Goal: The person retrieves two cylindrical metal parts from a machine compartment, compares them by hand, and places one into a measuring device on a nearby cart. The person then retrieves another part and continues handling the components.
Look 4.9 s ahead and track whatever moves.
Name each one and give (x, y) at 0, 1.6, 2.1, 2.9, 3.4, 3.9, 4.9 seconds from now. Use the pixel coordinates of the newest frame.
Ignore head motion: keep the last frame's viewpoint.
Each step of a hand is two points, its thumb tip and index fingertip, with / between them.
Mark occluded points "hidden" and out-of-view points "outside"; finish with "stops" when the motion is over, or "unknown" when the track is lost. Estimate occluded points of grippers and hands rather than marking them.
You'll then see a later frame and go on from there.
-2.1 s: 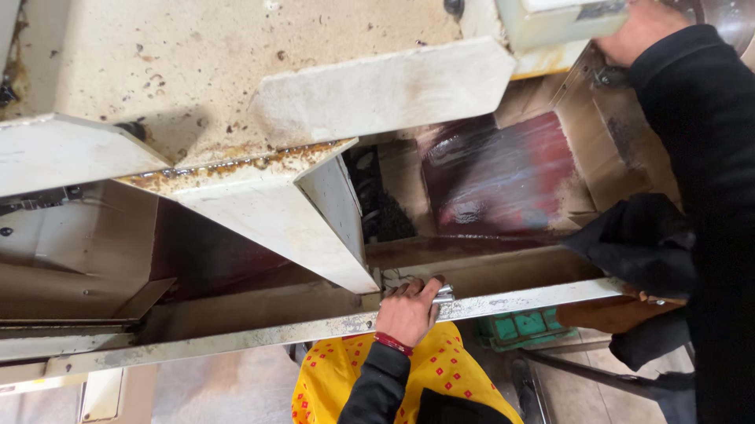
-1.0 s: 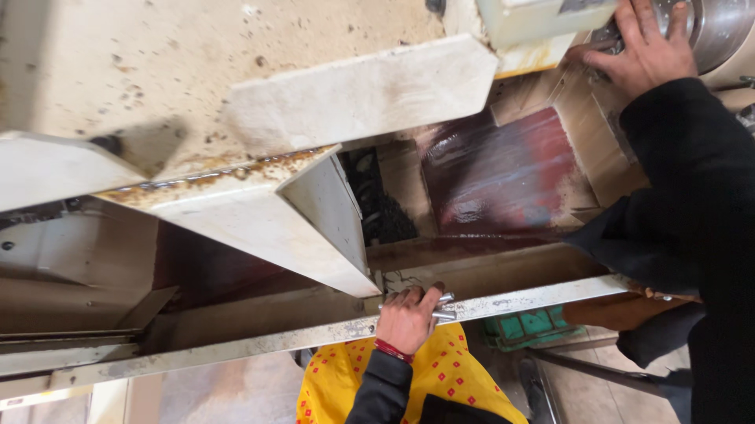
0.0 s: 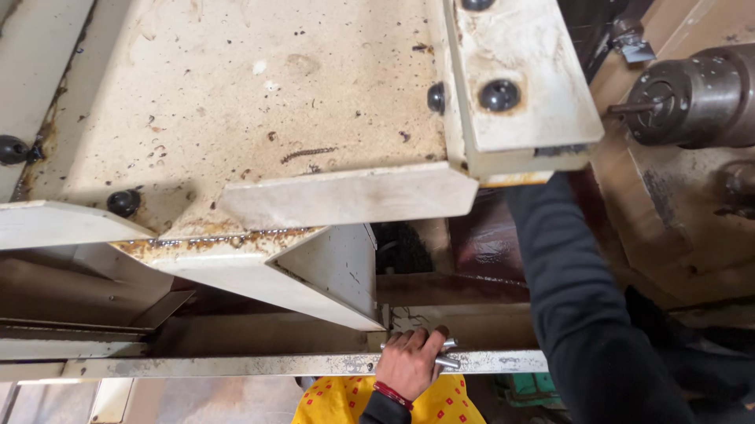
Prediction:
cylindrical steel pin: (439, 359) (424, 348) outside outside hidden hidden outside
cylindrical steel pin: (440, 346) (423, 336) outside outside hidden hidden outside
white sliding machine door with windows: hidden outside outside outside outside outside (140, 363)
white sliding machine door with windows: hidden hidden hidden hidden (390, 384) (424, 392) (513, 388)
dark cloth: (696, 359) (696, 359) (533, 370) (369, 382) outside outside outside
left hand: (436, 354)/(438, 339) (425, 350)/(424, 330) outside/(258, 407) outside outside outside outside

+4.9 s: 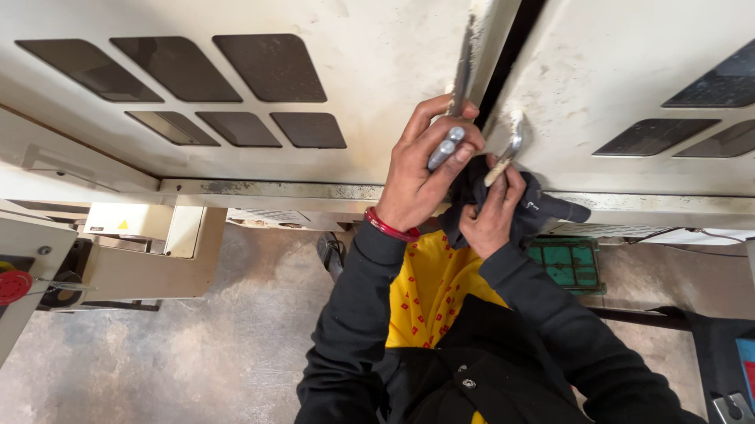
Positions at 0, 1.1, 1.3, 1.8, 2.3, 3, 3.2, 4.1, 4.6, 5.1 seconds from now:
cylindrical steel pin: (441, 154) (399, 268) (397, 293) (379, 304) (378, 312) (382, 323) (389, 320) (379, 332) (382, 324) (402, 336)
cylindrical steel pin: (449, 141) (411, 260) (395, 282) (427, 306) (432, 321) (434, 329) (434, 323) (434, 332) (434, 314) (407, 313)
white sliding machine door with windows: (283, 94) (326, 204) stops
white sliding machine door with windows: (649, 100) (526, 163) stops
dark cloth: (510, 203) (462, 205) stops
left hand: (473, 148)/(478, 139) (392, 277)/(394, 260) (393, 283)/(402, 269) (369, 308)/(387, 279) (369, 319)/(394, 292) (380, 331)/(404, 302) (385, 330)/(405, 296) (366, 337)/(405, 311) (369, 329)/(393, 293) (390, 319)/(404, 292)
right hand: (478, 205)/(495, 160) (414, 277)/(409, 262) (402, 290)/(397, 268) (436, 319)/(423, 289) (442, 338)/(429, 308) (444, 343)/(432, 319) (445, 339)/(434, 313) (449, 348)/(437, 323) (447, 330)/(434, 303) (420, 330)/(418, 312)

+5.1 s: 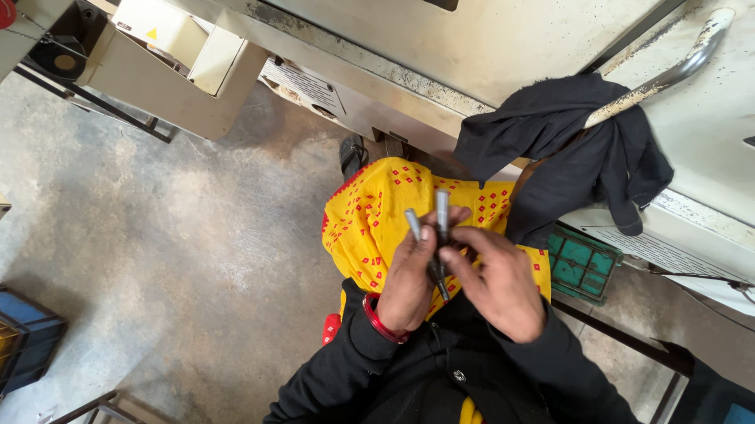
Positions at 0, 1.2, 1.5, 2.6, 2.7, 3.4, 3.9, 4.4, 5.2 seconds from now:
cylindrical steel pin: (427, 253) (424, 226) (426, 229) (421, 232) (423, 232) (426, 239) (419, 235) (416, 240) (419, 244)
cylindrical steel pin: (444, 233) (474, 254) (475, 259) (475, 263) (475, 263) (468, 264) (473, 266) (465, 269) (459, 266)
left hand: (425, 230)/(448, 212) (411, 223)/(440, 204) (411, 229)/(441, 209) (406, 230)/(438, 219) (407, 230)/(441, 218) (413, 239)/(449, 226) (406, 234)/(439, 229) (392, 230)/(442, 233) (400, 245)/(448, 235)
right hand: (450, 255)/(454, 238) (470, 267)/(471, 232) (474, 273)/(475, 240) (481, 277)/(481, 250) (479, 278)/(479, 251) (470, 279)/(474, 258) (482, 280)/(477, 256) (472, 284)/(471, 260) (461, 281)/(467, 266)

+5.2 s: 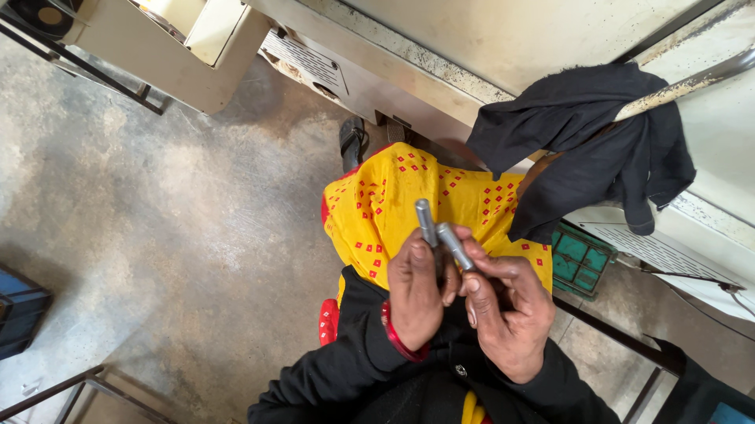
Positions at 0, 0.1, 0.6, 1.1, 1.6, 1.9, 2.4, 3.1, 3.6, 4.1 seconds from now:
cylindrical steel pin: (431, 241) (434, 244) (427, 237) (427, 238) (425, 239) (437, 240) (466, 249) (471, 252) (465, 251) (460, 250)
cylindrical steel pin: (468, 265) (471, 265) (476, 269) (470, 273) (465, 272) (473, 260) (527, 239) (516, 233) (511, 241) (505, 240)
left hand: (412, 242)/(460, 233) (415, 243)/(465, 231) (402, 231)/(460, 223) (407, 240)/(460, 238) (412, 241)/(460, 235) (418, 233)/(472, 221) (458, 247)/(480, 251) (460, 253)/(477, 243) (468, 262)/(468, 246) (450, 244)/(468, 244)
right hand: (470, 281)/(477, 266) (473, 279)/(480, 263) (487, 284)/(482, 262) (479, 288)/(480, 271) (475, 281)/(476, 269) (485, 269)/(481, 254) (507, 257)/(506, 231) (503, 250)/(494, 228) (489, 253)/(488, 237) (489, 249)/(483, 237)

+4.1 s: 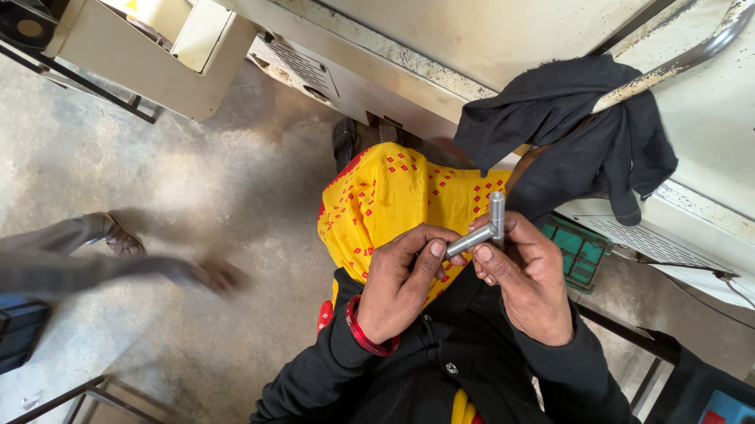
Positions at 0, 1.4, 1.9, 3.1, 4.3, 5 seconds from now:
cylindrical steel pin: (452, 249) (419, 256) (422, 263) (414, 259) (427, 260) (436, 259)
cylindrical steel pin: (497, 238) (422, 232) (479, 230) (468, 279) (475, 261) (457, 246)
left hand: (441, 243)/(459, 242) (404, 222)/(441, 217) (438, 242)/(462, 234) (387, 222)/(444, 215) (396, 227)/(452, 206) (416, 216)/(462, 203)
right hand: (480, 247)/(474, 235) (520, 222)/(519, 182) (494, 230)/(493, 216) (484, 294)/(474, 262) (499, 283)/(482, 249) (448, 268)/(453, 248)

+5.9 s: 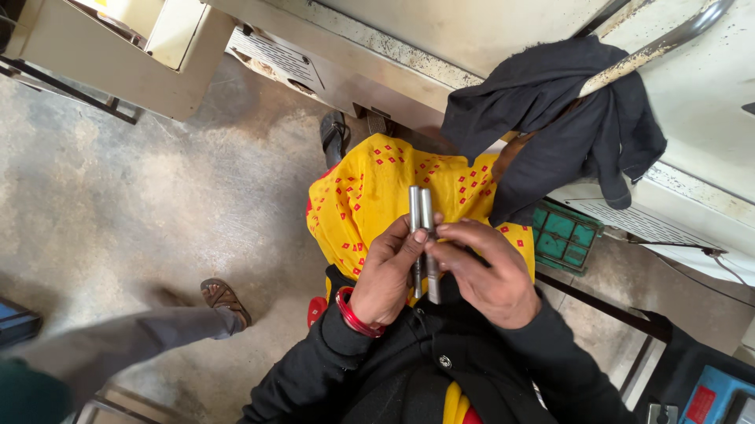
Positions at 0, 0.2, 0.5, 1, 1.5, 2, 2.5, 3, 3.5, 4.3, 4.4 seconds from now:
cylindrical steel pin: (416, 240) (411, 239) (417, 239) (404, 233) (406, 233) (396, 234) (431, 224) (498, 239) (493, 250) (507, 256) (512, 258)
cylindrical steel pin: (429, 244) (424, 241) (430, 242) (447, 249) (467, 235) (508, 248) (627, 280) outside outside outside outside
left hand: (419, 231)/(436, 222) (418, 231)/(433, 217) (417, 228)/(440, 217) (398, 219)/(428, 214) (411, 228)/(429, 211) (403, 224)/(420, 224) (429, 213)/(445, 197) (500, 231)/(514, 220) (495, 238)/(506, 228) (512, 246)/(520, 237) (516, 247)/(525, 238)
right hand: (441, 256)/(436, 243) (446, 255)/(453, 238) (432, 266)/(439, 245) (459, 264)/(446, 246) (464, 248)/(444, 241) (489, 247)/(480, 227) (617, 285)/(615, 272) outside outside outside outside

